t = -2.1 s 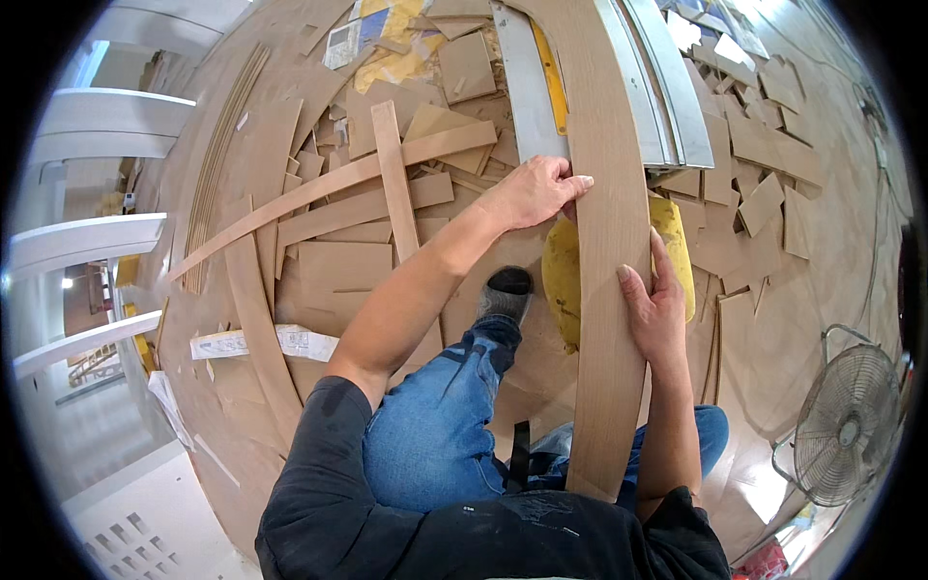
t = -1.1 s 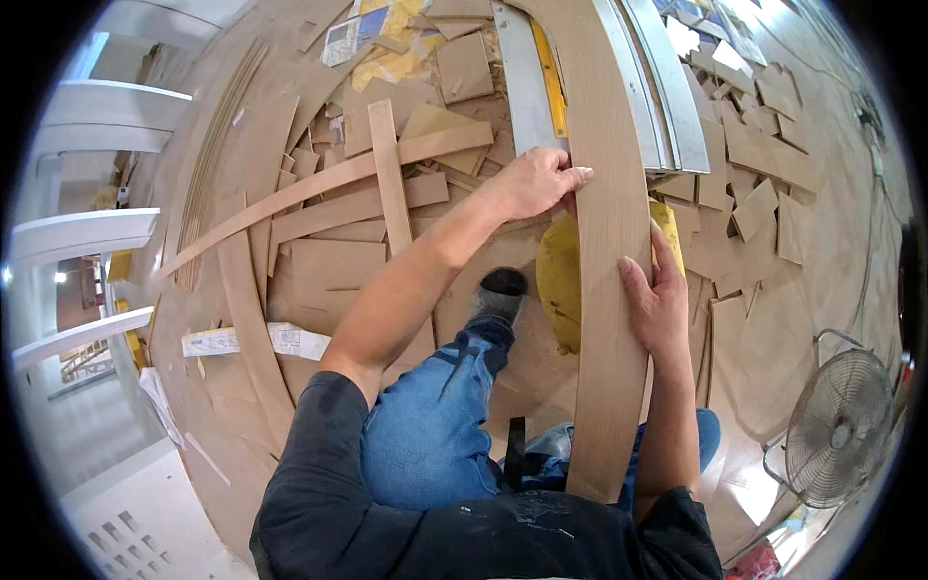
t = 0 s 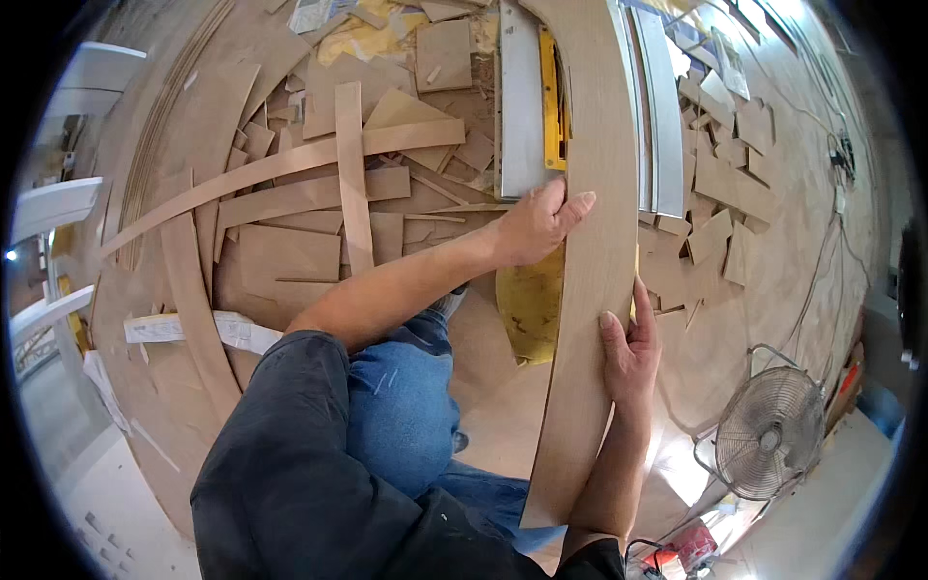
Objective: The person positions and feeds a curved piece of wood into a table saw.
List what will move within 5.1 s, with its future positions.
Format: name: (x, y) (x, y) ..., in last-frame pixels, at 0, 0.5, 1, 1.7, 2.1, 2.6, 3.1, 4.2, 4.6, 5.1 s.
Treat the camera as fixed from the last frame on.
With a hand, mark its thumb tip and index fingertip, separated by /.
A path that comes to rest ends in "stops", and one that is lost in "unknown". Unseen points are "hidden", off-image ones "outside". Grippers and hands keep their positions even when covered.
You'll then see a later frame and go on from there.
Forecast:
left hand: (590, 198)/(567, 208) (586, 193)/(557, 205) (583, 198)/(556, 208) (575, 201)/(557, 206) (572, 204)/(546, 214) (567, 204)/(540, 217) (564, 206)/(537, 217) (566, 200)/(542, 210) stops
right hand: (604, 316)/(629, 279) (591, 310)/(619, 274) (588, 311)/(618, 277) (582, 311)/(613, 278) (575, 312)/(604, 281) (570, 312)/(599, 281) (567, 312)/(596, 280) (567, 311)/(596, 278) stops

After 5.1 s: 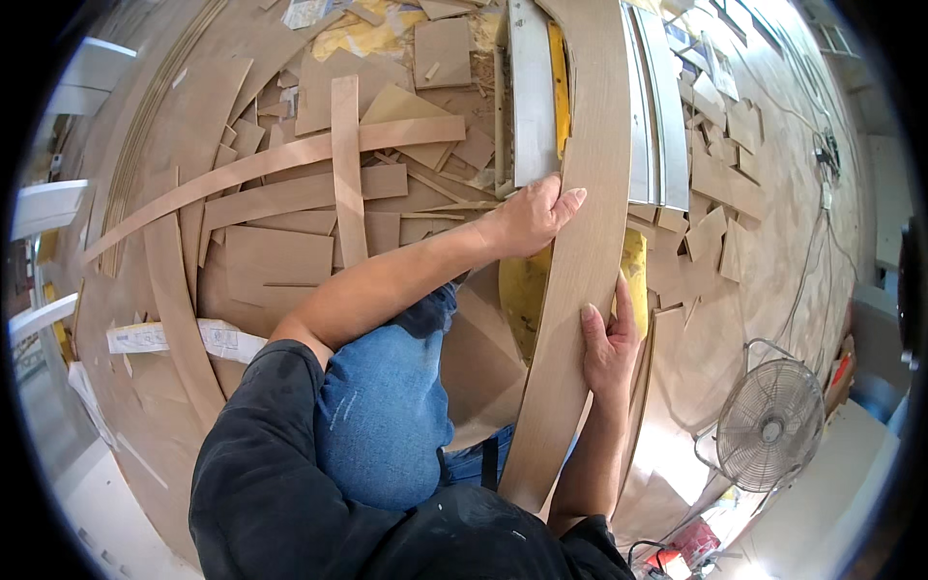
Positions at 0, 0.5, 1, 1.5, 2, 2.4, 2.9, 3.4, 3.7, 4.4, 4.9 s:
left hand: (583, 193)/(553, 206) (581, 195)/(553, 209) (579, 198)/(550, 209) (579, 199)/(549, 211) (580, 201)/(550, 213) (580, 197)/(549, 209) (577, 201)/(548, 211) (575, 200)/(545, 212) (575, 204)/(544, 214) (573, 211)/(540, 219) (572, 215)/(539, 223)
right hand: (588, 306)/(612, 273) (585, 306)/(610, 274) (583, 308)/(608, 276) (582, 308)/(606, 276) (583, 309)/(607, 277) (585, 307)/(609, 275) (580, 311)/(605, 278) (578, 311)/(605, 278) (577, 313)/(603, 282) (576, 317)/(602, 284) (574, 322)/(599, 290)

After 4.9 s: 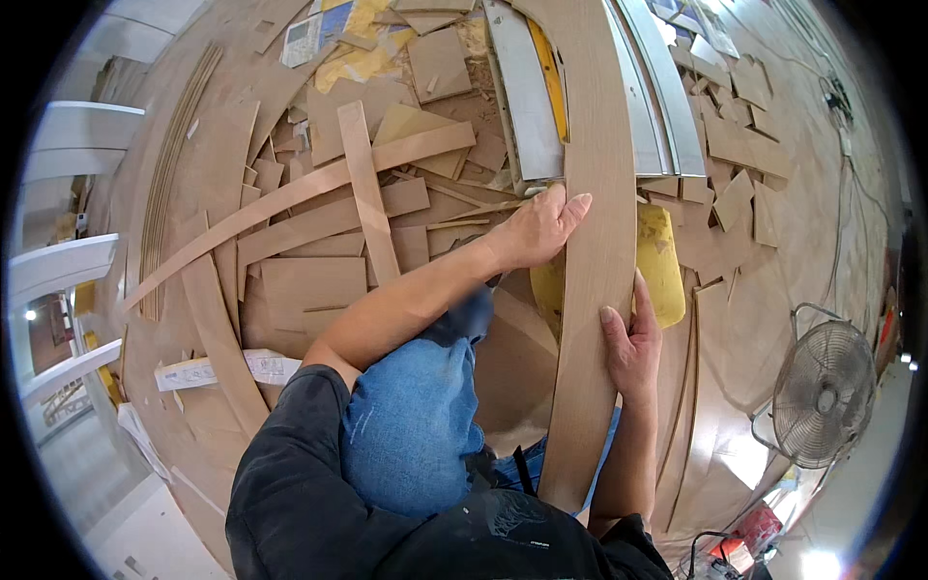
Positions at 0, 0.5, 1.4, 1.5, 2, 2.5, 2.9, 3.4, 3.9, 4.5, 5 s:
curved wooden board: (600, 142) (600, 146) (622, 109) (624, 105) (618, 25) (572, 6) (569, 13) (566, 22) (563, 24) (588, 11) (588, 16)
left hand: (587, 201)/(558, 215) (587, 205)/(558, 218) (594, 172)/(574, 203) (578, 160)/(561, 191) outside (433, 11)/(434, 14) (415, 37)/(417, 40) (410, 54)/(408, 58) (413, 60)/(413, 63) (417, 26)/(417, 29) (429, 13)/(432, 15)
right hand: (605, 310)/(628, 274) (606, 316)/(629, 277) (648, 278)/(663, 237) (655, 278)/(670, 236) (744, 187)/(749, 170) (664, 43)/(671, 33) (645, 34)/(647, 20) (640, 35)/(639, 20) (637, 39)/(641, 23) (632, 87)/(633, 80) (755, 126)/(770, 118)

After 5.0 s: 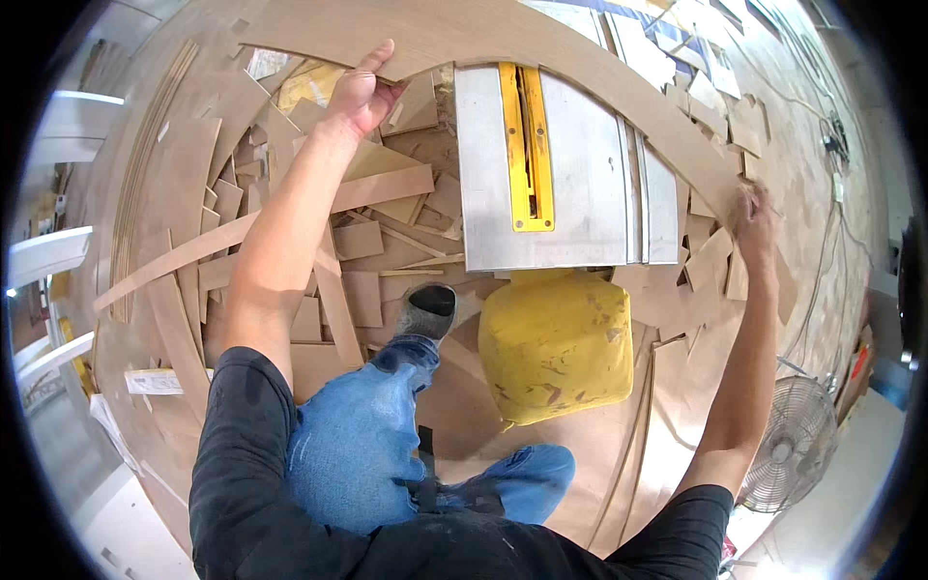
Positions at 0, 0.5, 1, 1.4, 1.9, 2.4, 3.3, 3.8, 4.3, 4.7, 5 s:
curved wooden board: (577, 58) (594, 83) (585, 75) (577, 61) (570, 60) (602, 86) (593, 177) stops
left hand: (393, 43)/(398, 43) (451, 22)/(452, 25) (403, 50)/(405, 50) (393, 60)/(393, 62) (396, 56)/(401, 58) (470, 16)/(464, 19) outside outside stops
right hand: (746, 195)/(764, 186) (713, 297)/(718, 314) (721, 235)/(735, 228) (726, 187)/(707, 180) (711, 200)/(700, 204) (693, 310)/(702, 321) (559, 409)/(585, 389) (555, 407)/(581, 388) (549, 399)/(576, 380) (546, 394)/(574, 376) (552, 405)/(581, 385)

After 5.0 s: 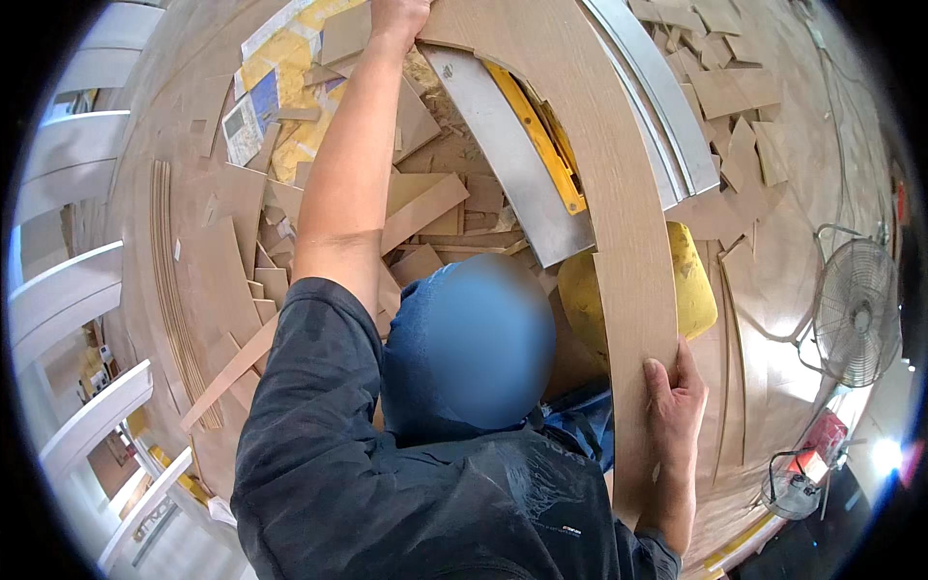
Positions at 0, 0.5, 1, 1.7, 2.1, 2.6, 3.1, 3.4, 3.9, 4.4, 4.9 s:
right hand: (651, 358)/(669, 330) (641, 357)/(659, 329) (640, 353)/(659, 325) (638, 353)/(655, 328) (631, 349)/(650, 323) (635, 356)/(653, 329) (630, 354)/(649, 327) stops

